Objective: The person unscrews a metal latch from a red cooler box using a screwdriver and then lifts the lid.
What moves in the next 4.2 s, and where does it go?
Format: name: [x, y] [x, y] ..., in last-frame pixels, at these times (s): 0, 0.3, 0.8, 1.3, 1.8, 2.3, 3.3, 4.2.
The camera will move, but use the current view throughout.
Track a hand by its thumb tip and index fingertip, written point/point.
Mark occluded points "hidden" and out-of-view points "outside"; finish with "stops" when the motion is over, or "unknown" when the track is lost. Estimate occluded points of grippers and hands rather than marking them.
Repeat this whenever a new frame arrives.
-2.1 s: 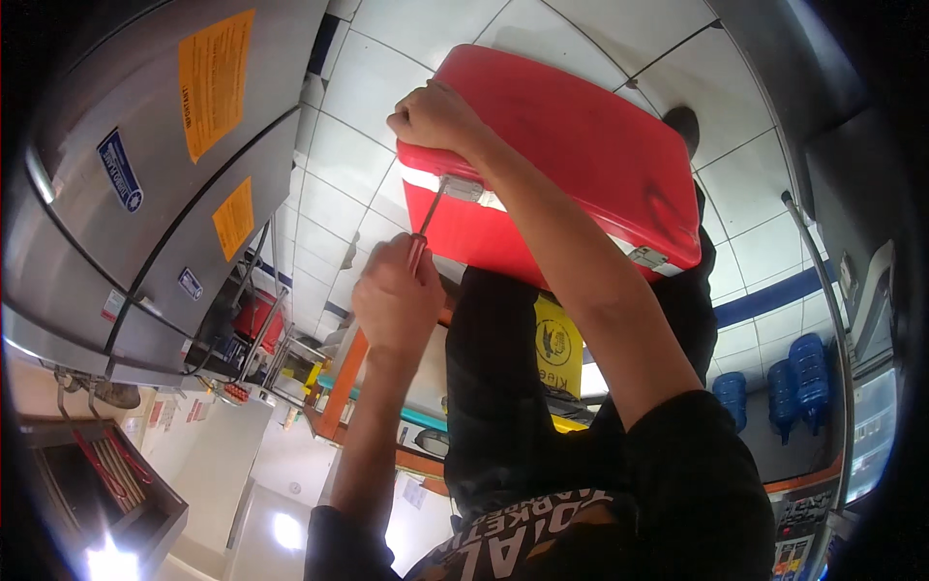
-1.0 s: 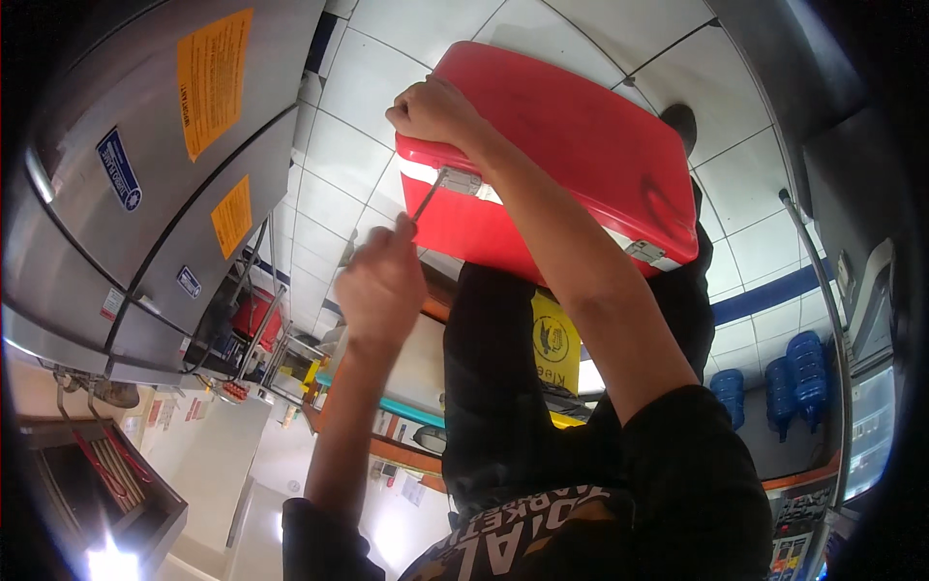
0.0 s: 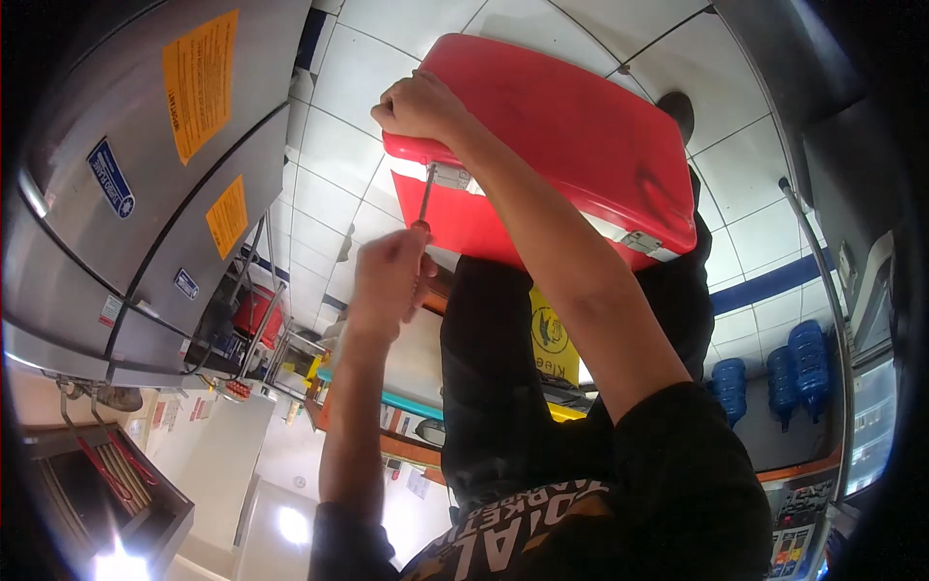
red-handled screwdriver: [421, 227] [417, 224] [422, 222] [421, 223] [423, 230] [416, 205] [434, 185] [457, 227]
left hand: [421, 231]/[435, 239] [413, 232]/[424, 229] [427, 228]/[415, 230] [433, 227]/[419, 222] [416, 218]/[436, 235] [425, 226]/[409, 223] [429, 217]/[421, 197] [458, 236]/[455, 225]
right hand: [380, 111]/[392, 117] [389, 107]/[400, 111] [395, 101]/[404, 107] [391, 104]/[403, 106] [393, 104]/[406, 108] [398, 95]/[417, 104] [402, 94]/[421, 100] [397, 97]/[411, 104]

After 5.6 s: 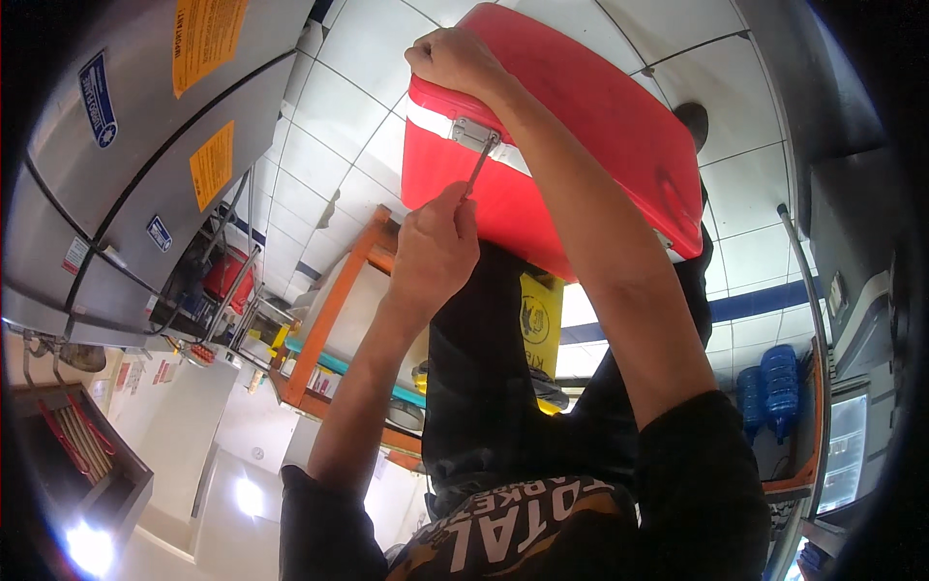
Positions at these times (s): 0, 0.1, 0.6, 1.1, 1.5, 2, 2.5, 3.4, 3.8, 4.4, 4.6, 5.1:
left hand: [468, 202]/[464, 192] [467, 203]/[461, 193] [469, 200]/[465, 193] [466, 197]/[466, 190] [465, 198]/[460, 187] [463, 198]/[460, 191] [468, 197]/[464, 190] [471, 196]/[483, 198] [472, 196]/[484, 199] [474, 189]/[484, 201] stops

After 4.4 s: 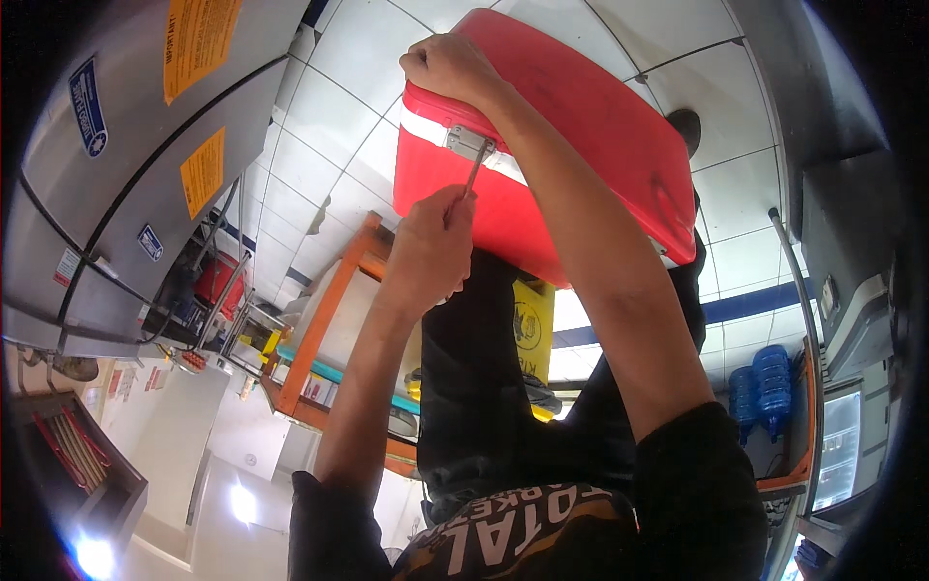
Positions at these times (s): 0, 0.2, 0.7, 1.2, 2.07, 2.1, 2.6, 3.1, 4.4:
red cooler box: [541, 153] [541, 151] [542, 152] [543, 152] [545, 159] [537, 159] [516, 146] [535, 150] [561, 147]
red-handled screwdriver: [464, 198] [460, 199] [465, 199] [467, 199] [484, 188] [477, 189] [472, 163] [467, 142] [502, 138]
left hand: [469, 200]/[478, 212] [464, 205]/[471, 216] [466, 207]/[472, 214] [468, 204]/[476, 212] [479, 206]/[476, 194] [480, 206]/[477, 194] [474, 172]/[472, 161] [476, 153]/[470, 144] [506, 164]/[504, 124]
right hand: [410, 56]/[430, 68] [407, 61]/[417, 71] [409, 58]/[421, 70] [411, 55]/[432, 66] [419, 35]/[433, 45] [420, 33]/[434, 43] [451, 12]/[443, 27] [495, 74]/[505, 46] [512, 99]/[505, 108]

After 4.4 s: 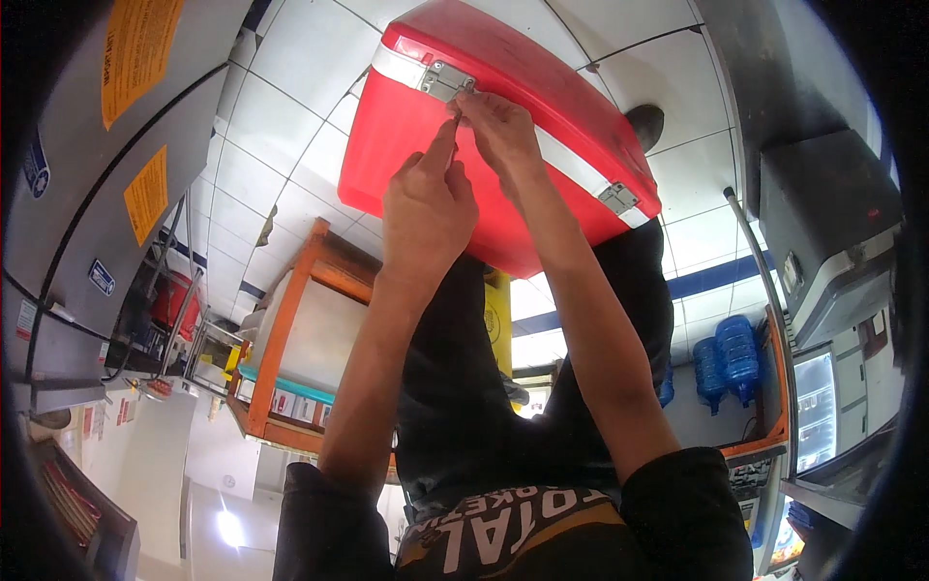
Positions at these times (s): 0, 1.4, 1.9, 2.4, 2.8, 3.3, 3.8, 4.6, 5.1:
red-handled screwdriver: [451, 141] [436, 118] [431, 110] [414, 114] [454, 95] [413, 138] [429, 105] [425, 131] [403, 132]
left hand: [456, 168]/[453, 125] [448, 88]/[444, 121] [419, 142]/[422, 123] [423, 121]/[404, 133] [449, 124]/[447, 114] [411, 109]/[426, 129] [445, 130]/[426, 131] [426, 171]/[418, 136] [410, 134]/[404, 144]
right hand: [460, 97]/[453, 106] [452, 74]/[443, 80] [447, 80]/[433, 76] [429, 83]/[418, 85] [459, 74]/[455, 74] [443, 82]/[423, 94] [449, 75]/[431, 83] [435, 96]/[420, 105] [447, 75]/[449, 60]

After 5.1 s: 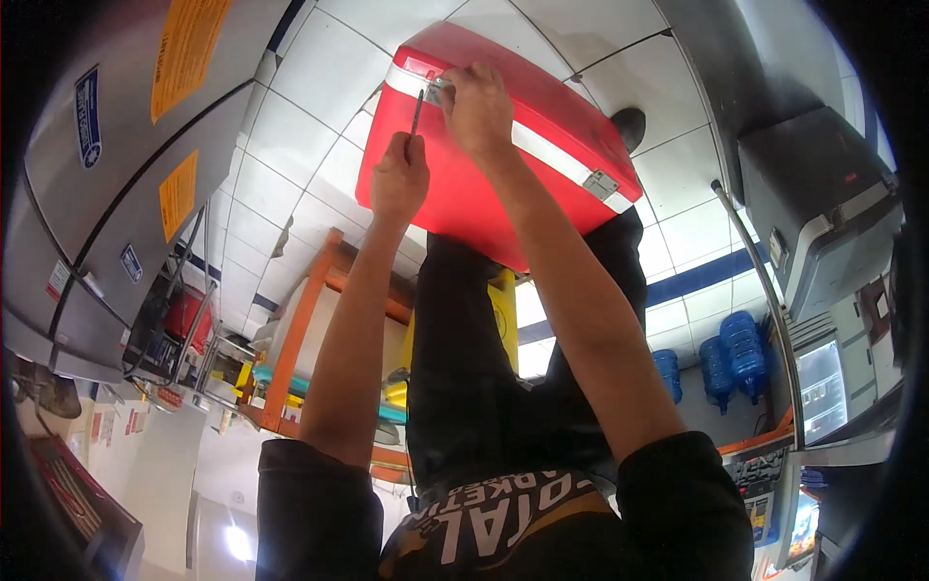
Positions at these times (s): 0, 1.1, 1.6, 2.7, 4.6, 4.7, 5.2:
red-handled screwdriver: [412, 138] [423, 124] [421, 129] [431, 104] [393, 120] [400, 123] [348, 144]
left hand: [418, 139]/[413, 148] [424, 119]/[419, 133] [429, 120]/[428, 138] [434, 134]/[433, 126] [416, 92]/[419, 105] [422, 101]/[422, 116] [395, 87]/[376, 110]
right hand: [447, 90]/[448, 78] [428, 92]/[426, 91] [422, 90]/[421, 90] [429, 95]/[426, 94] [447, 105]/[422, 110] [479, 121]/[451, 125] [638, 166]/[637, 167]

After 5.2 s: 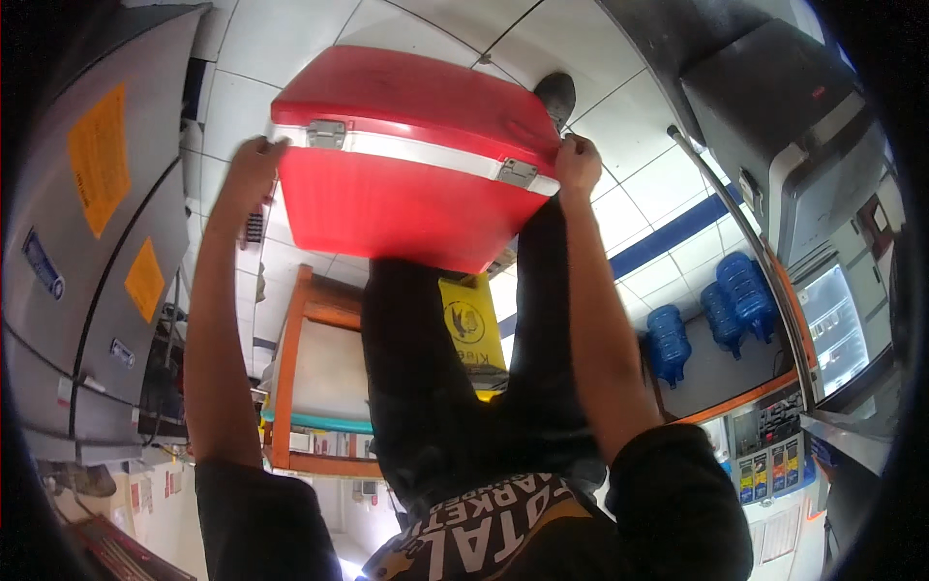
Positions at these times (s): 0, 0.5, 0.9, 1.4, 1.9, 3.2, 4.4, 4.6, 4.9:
red cooler box: [415, 157] [416, 156] [425, 133] [413, 145] [419, 140] [419, 144] [404, 150] [413, 139] [382, 213]
red-handled screwdriver: [258, 203] [260, 102] [263, 83] [250, 101] [234, 104] [235, 107] [232, 196] [245, 253] [254, 384]
left hand: [285, 135]/[277, 161] [317, 63]/[312, 79] [316, 41]/[307, 61] [300, 57]/[291, 75] [278, 37]/[278, 43] [288, 54]/[270, 69] [262, 115]/[278, 115] [245, 169]/[268, 157] [249, 380]/[239, 336]
right hand: [570, 136]/[571, 136] [544, 113]/[537, 128] [573, 95]/[561, 106] [552, 105]/[547, 118] [576, 78]/[568, 85] [548, 110]/[550, 113] [541, 116]/[520, 124] [594, 133]/[584, 124] [646, 120]/[610, 90]

